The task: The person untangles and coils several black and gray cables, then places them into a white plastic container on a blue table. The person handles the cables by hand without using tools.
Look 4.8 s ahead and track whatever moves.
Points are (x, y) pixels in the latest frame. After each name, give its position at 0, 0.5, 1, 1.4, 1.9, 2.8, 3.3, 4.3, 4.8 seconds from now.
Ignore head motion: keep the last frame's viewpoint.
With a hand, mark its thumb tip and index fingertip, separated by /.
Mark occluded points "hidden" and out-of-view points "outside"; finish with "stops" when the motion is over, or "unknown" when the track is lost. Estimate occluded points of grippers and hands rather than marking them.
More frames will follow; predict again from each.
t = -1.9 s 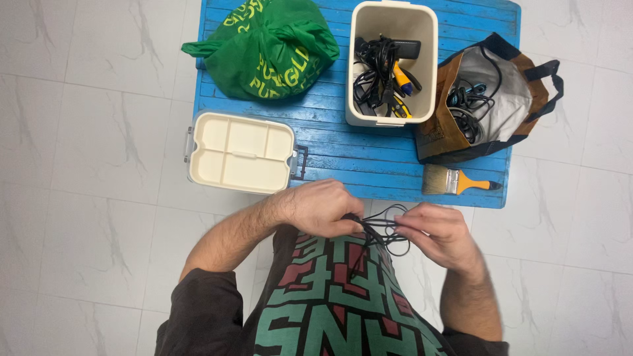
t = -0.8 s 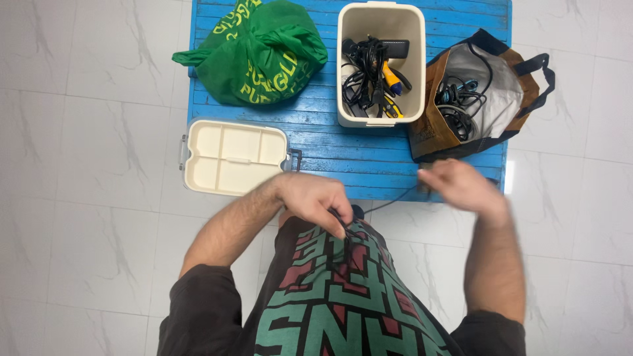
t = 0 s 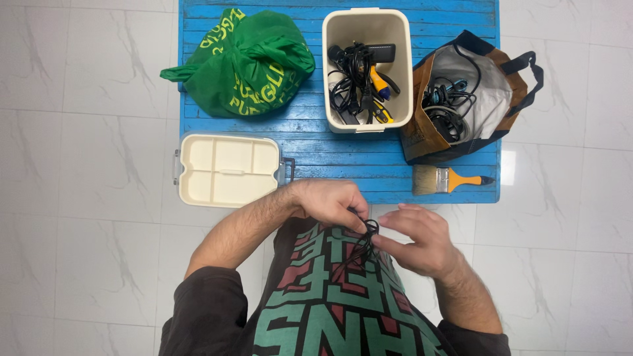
thin black cable: (366, 239) (366, 194) (402, 241) (404, 212) (367, 154) (390, 223) (389, 245) (395, 211) (377, 163)
left hand: (359, 231)/(354, 232) (361, 201)/(349, 195) (389, 243)/(384, 233) (391, 207)/(395, 190) (360, 145)/(361, 134) (374, 220)/(369, 209) (375, 234)/(363, 228) (376, 202)/(372, 191) (363, 161)/(364, 149)
right hand: (377, 239)/(377, 238) (384, 203)/(387, 189) (386, 212)/(381, 216) (382, 230)/(380, 245) (411, 252)/(408, 242) (363, 178)/(365, 165) (422, 237)/(405, 202) (384, 211)/(376, 227) (388, 252)/(378, 262)

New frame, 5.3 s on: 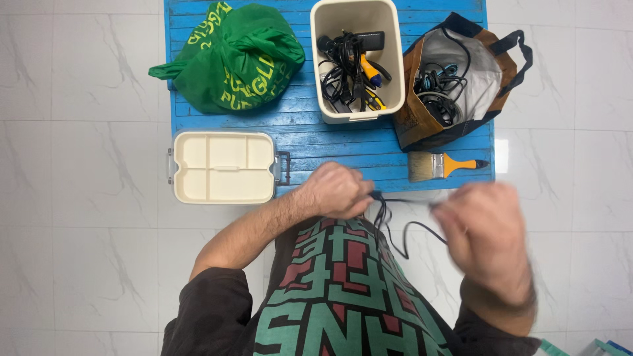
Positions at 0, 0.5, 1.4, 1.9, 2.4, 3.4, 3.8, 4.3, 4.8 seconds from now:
thin black cable: (381, 207) (383, 225) (369, 206) (375, 181) (356, 175) (362, 183) (365, 191) (373, 186) (373, 212)
left hand: (371, 201)/(362, 189) (372, 227)/(359, 217) (359, 211)/(355, 200) (356, 180)/(342, 149) (356, 175)/(366, 177) (355, 191)/(362, 190) (358, 198)/(358, 192) (360, 193)/(362, 186) (356, 218)/(359, 213)
right hand: (436, 211)/(438, 212) (379, 158)/(386, 150) (366, 206)/(366, 196) (385, 185)/(383, 180) (371, 185)/(371, 177) (372, 194)/(369, 178) (370, 200)/(374, 184) (365, 203)/(360, 214) (361, 202)/(361, 201)

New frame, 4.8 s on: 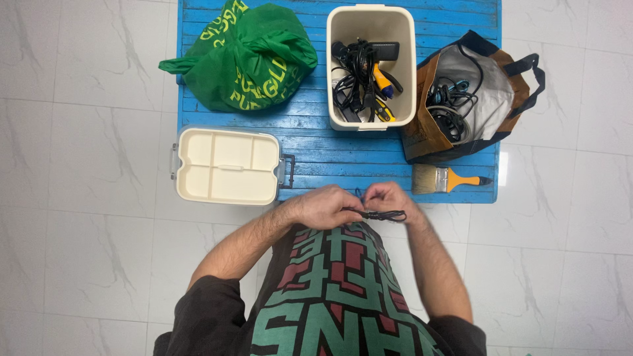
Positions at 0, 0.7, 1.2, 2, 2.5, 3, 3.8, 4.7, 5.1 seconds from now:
thin black cable: (376, 215) (355, 149) (375, 181) (373, 220) (370, 165) (385, 197) (369, 182) (386, 200) (375, 225)
left hand: (359, 220)/(362, 216) (345, 152)/(346, 157) (366, 192)/(367, 189) (353, 225)/(349, 219) (359, 173)/(357, 177) (369, 202)/(362, 203) (352, 190)/(350, 184) (373, 201)/(373, 198) (355, 228)/(347, 221)
right hand: (364, 203)/(365, 203) (375, 228)/(370, 209) (385, 220)/(397, 190) (384, 197)/(387, 198) (370, 225)/(372, 220) (379, 230)/(384, 195) (375, 201)/(381, 199) (375, 222)/(372, 194) (373, 192)/(391, 192)

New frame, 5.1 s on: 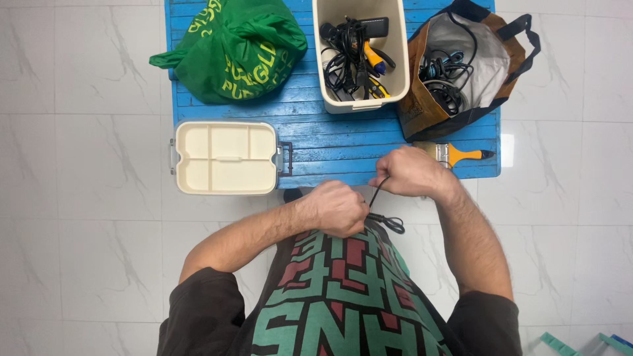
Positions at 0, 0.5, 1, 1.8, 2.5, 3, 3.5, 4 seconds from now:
thin black cable: (378, 218) (360, 154) (377, 165) (369, 186) (372, 199) (386, 203) (386, 151) (392, 175)
left hand: (358, 222)/(349, 216) (349, 161)/(351, 170) (366, 176)/(369, 183) (365, 182)/(379, 177) (354, 190)/(346, 163) (372, 200)/(362, 198) (379, 153)/(378, 154) (370, 169)/(366, 168)
right hand: (373, 185)/(391, 183) (371, 202)/(372, 197) (379, 187)/(402, 163) (379, 207)/(373, 186) (379, 212)/(370, 221) (394, 214)/(405, 210) (381, 216)/(383, 212) (444, 235)/(441, 228)

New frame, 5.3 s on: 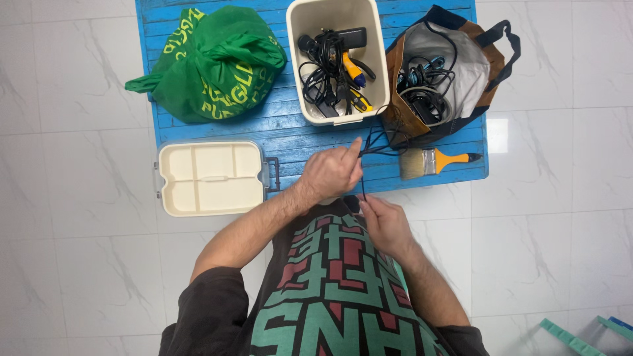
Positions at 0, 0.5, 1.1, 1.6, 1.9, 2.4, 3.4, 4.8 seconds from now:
thin black cable: (372, 150) (392, 204) (369, 159) (365, 155) (387, 180) (380, 204) (389, 225) (366, 153)
left hand: (358, 164)/(359, 145) (366, 206)/(359, 201) (363, 170)/(358, 156) (350, 162)/(350, 145) (368, 197)/(344, 187) (366, 213)/(354, 209) (361, 231)/(358, 230) (358, 162)/(355, 151)
right hand: (364, 205)/(360, 196) (419, 175)/(426, 170) (366, 215)/(358, 220) (433, 247)/(415, 242) (476, 178)/(471, 171) (397, 218)/(397, 189) (411, 172)/(410, 163) (437, 215)/(437, 212)

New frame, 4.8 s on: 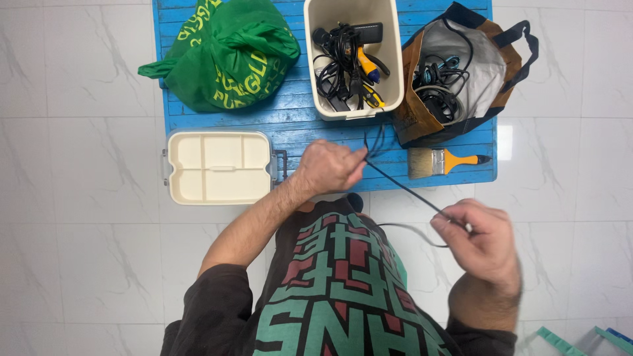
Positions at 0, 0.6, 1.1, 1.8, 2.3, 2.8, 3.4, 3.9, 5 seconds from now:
thin black cable: (372, 156) (397, 215) (361, 149) (386, 196) (383, 199) (392, 217) (395, 195) (384, 181) (384, 185)
left hand: (363, 164)/(360, 153) (377, 236)/(367, 219) (354, 155)/(353, 139) (377, 204)/(362, 195) (372, 198)/(362, 200) (383, 226)/(370, 226) (378, 184)/(371, 207) (363, 173)/(356, 192) (367, 182)/(368, 169)
right hand: (441, 222)/(441, 219) (375, 180)/(378, 177) (367, 248)/(366, 254) (501, 110)/(472, 105) (401, 221)/(400, 166) (397, 226)/(388, 227) (390, 191)/(405, 184) (363, 188)/(373, 174) (408, 207)/(418, 204)

